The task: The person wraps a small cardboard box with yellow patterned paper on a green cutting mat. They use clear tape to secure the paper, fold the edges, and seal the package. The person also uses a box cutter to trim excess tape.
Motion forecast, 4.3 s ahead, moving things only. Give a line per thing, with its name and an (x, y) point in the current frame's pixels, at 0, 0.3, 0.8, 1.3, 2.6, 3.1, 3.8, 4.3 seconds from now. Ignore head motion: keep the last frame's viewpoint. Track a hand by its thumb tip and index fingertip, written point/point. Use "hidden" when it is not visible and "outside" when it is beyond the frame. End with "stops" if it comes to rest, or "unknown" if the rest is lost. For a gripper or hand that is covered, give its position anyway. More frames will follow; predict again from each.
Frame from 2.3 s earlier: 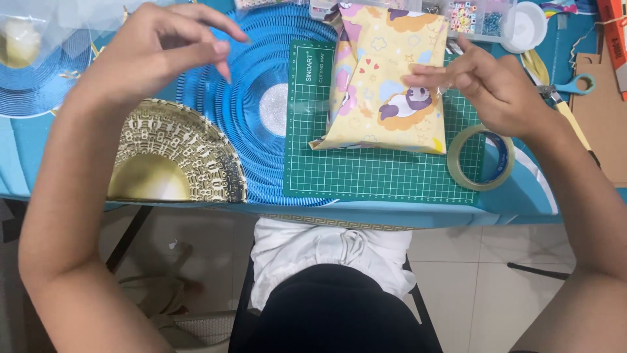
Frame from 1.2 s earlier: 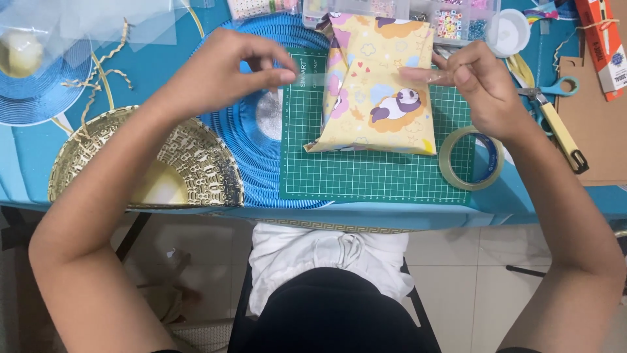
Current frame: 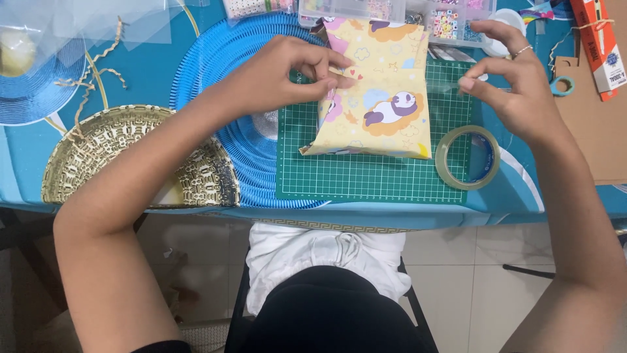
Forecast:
box wrapped in yellow panda paper: (374, 89) (374, 89) (374, 89) (374, 89) (374, 89) (374, 89) (377, 92) (410, 39)
strip of clear tape: (397, 84) (382, 87) (377, 86) (374, 87) (366, 87) (368, 90) hidden hidden
left hand: (336, 86)/(310, 97) (335, 87)/(309, 100) (334, 87)/(316, 97) (336, 81)/(327, 84) (323, 80)/(318, 77) (319, 85)/(318, 83) (334, 122)/(362, 101) (327, 11)/outside
right hand: (461, 78)/(463, 88) (426, 88)/(433, 88) (423, 77)/(434, 59) (432, 89)/(379, 95) (450, 108)/(385, 91) (386, 106)/(353, 85) (412, 140)/(423, 83) (483, 48)/outside

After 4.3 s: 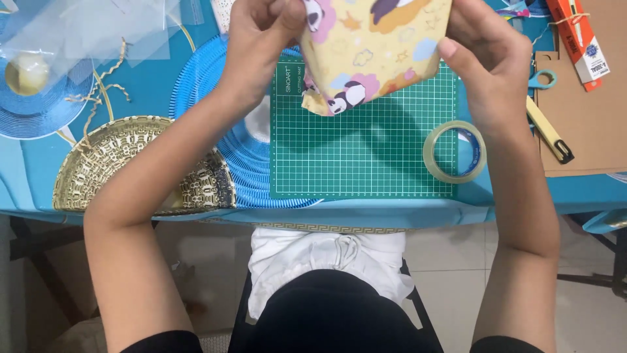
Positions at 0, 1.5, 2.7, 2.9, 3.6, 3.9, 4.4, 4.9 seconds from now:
box wrapped in yellow panda paper: (374, 37) (298, 60) (328, 107) stops
yellow box cutter: (545, 126) (545, 126) (532, 115) (560, 110) (409, 141) (409, 144) (432, 134) (429, 140)
strip of clear tape: hidden (395, 62) (396, 103) (395, 99) (396, 99) (396, 97) stops
left hand: (296, 16)/outside (238, 33)/(229, 35) (421, 109)/(419, 106) (415, 102)/(411, 102) (424, 96)/(419, 95) (422, 89)/(415, 89) stops
right hand: (443, 42)/outside (432, 66)/(426, 63) (530, 129)/(543, 111) (563, 119)/(566, 113) (419, 159)/(406, 138) (418, 163)/(402, 138) (442, 169)/(443, 128) (430, 156)/(437, 148)

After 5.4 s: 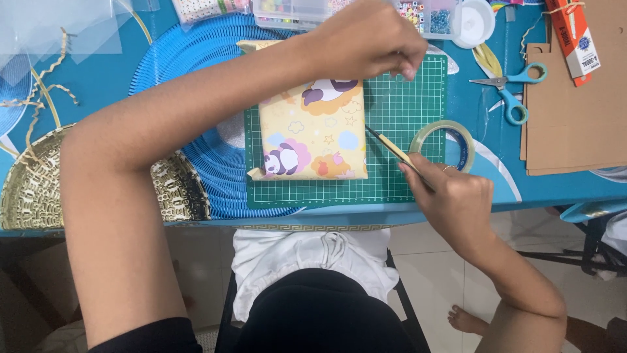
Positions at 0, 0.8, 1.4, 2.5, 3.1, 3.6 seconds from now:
yellow box cutter: (405, 160) (572, 128) (552, 125) stops
crinkled paper string: (43, 89) (43, 89) (43, 89) (51, 80) (98, 70) hidden
right hand: (406, 165)/(413, 162) (566, 147)/(540, 145) (538, 146)/(538, 116) (374, 164)/(407, 148) (424, 163)/(437, 155) (297, 186)/(282, 180)

